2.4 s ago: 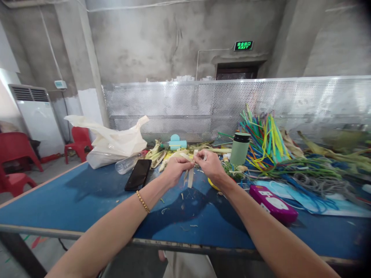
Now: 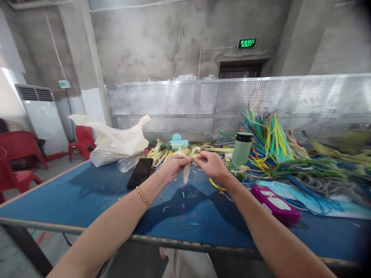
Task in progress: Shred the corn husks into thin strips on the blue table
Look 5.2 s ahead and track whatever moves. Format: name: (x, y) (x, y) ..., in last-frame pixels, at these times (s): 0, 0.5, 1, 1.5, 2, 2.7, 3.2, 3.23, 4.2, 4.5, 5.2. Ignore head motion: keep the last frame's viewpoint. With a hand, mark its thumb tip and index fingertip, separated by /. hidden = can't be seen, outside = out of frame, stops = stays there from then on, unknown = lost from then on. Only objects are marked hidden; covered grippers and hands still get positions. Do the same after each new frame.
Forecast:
pale corn husk strip: (189, 164) (199, 168) (197, 169) (187, 168) (186, 164) (186, 164) (184, 162) (184, 162) (190, 155) (191, 156) (194, 154)
left hand: (195, 160)/(191, 162) (199, 174)/(197, 177) (202, 172)/(195, 178) (194, 165)/(192, 168) (190, 163)/(191, 163) (193, 160)/(191, 161) (188, 156)/(186, 157) (187, 156)/(186, 157) (191, 156)/(188, 157) (192, 156)/(191, 157) (195, 157)/(193, 159)
right hand: (195, 160)/(196, 164) (197, 155)/(201, 165) (195, 159)/(196, 161) (192, 162)/(190, 164) (192, 163)/(188, 164) (193, 163)/(188, 165) (191, 162)/(189, 162) (191, 162)/(188, 162) (192, 157)/(190, 162) (193, 155)/(193, 158) (195, 154)/(196, 159)

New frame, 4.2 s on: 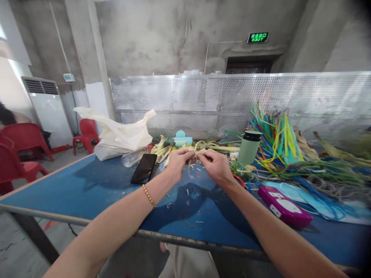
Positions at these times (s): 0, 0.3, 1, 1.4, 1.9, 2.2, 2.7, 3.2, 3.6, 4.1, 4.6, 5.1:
right hand: (198, 154)/(196, 159) (200, 152)/(199, 156) (202, 152)/(203, 156) (206, 149)/(204, 154) (204, 154)/(201, 155) (202, 154)/(200, 152) (200, 158)/(197, 158) (201, 158)/(198, 158) (207, 149)/(204, 152) (200, 159)/(196, 162) (203, 159)/(200, 157) (202, 162)/(191, 162)

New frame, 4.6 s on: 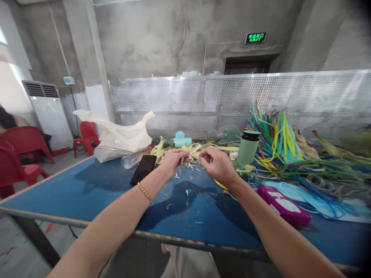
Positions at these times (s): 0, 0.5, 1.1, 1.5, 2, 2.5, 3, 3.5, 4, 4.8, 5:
pale corn husk strip: (194, 153) (193, 157) (195, 158) stops
left hand: (191, 154)/(188, 154) (192, 158)/(191, 159) (193, 159)/(192, 161) (195, 159)/(192, 163) (196, 161)/(194, 164) (197, 163)/(194, 165) (201, 161)/(195, 164) (199, 166)/(194, 166) (198, 162)/(192, 164) (198, 165)/(197, 165) (197, 165)/(194, 166)
right hand: (202, 159)/(199, 158) (201, 162)/(190, 163) (197, 161)/(195, 164) (197, 158)/(198, 162) (197, 158)/(199, 159) (198, 157)/(202, 161) (198, 157)/(201, 160) (198, 158)/(201, 162) (199, 156)/(200, 160) (203, 163)/(196, 160) (201, 158)/(197, 158)

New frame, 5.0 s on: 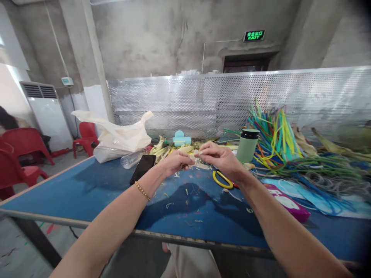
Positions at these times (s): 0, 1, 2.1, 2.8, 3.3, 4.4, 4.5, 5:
pale corn husk strip: (195, 158) (196, 158) (196, 167) (198, 176) (200, 165) (198, 162) (198, 163) (193, 153)
left hand: (196, 164)/(193, 165) (200, 164)/(195, 165) (199, 172)/(192, 171) (199, 178)/(195, 176) (202, 169)/(197, 169) (204, 169)/(196, 170) (204, 169)/(196, 170) (196, 154)/(192, 155)
right hand: (199, 157)/(196, 157) (197, 157)/(198, 160) (200, 166)/(196, 163) (195, 166)/(192, 167) (204, 147)/(205, 157) (198, 154)/(201, 159) (199, 154)/(201, 159) (202, 150)/(204, 158)

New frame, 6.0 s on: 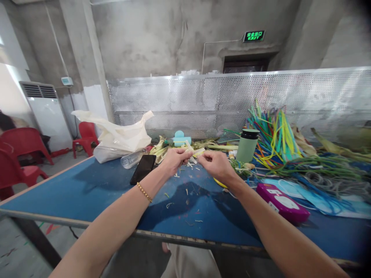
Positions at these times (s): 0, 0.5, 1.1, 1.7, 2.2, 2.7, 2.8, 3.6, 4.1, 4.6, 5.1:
pale corn husk strip: (194, 153) (199, 161) (196, 157) (198, 158) (200, 157) (199, 157) (199, 157) (197, 159) (198, 161) (195, 155) (195, 155)
left hand: (197, 154)/(190, 158) (207, 168)/(198, 170) (201, 162)/(194, 166) (201, 162)/(196, 167) (202, 164)/(198, 155) (197, 157)/(194, 160) (196, 158)/(194, 159) (204, 162)/(201, 166) (205, 165)/(200, 169) (196, 154)/(192, 160) (198, 158)/(192, 162)

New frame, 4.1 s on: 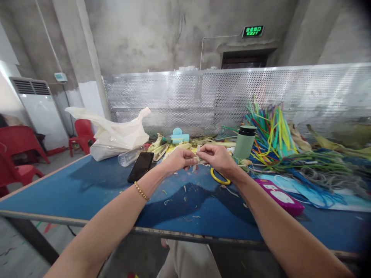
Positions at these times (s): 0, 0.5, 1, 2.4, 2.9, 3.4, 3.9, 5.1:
left hand: (203, 162)/(198, 166) (194, 151)/(190, 157) (195, 155)/(190, 159) (201, 154)/(195, 158) (199, 154)/(194, 158) (202, 158)/(196, 163) (203, 156)/(197, 163) (202, 157)/(195, 158)

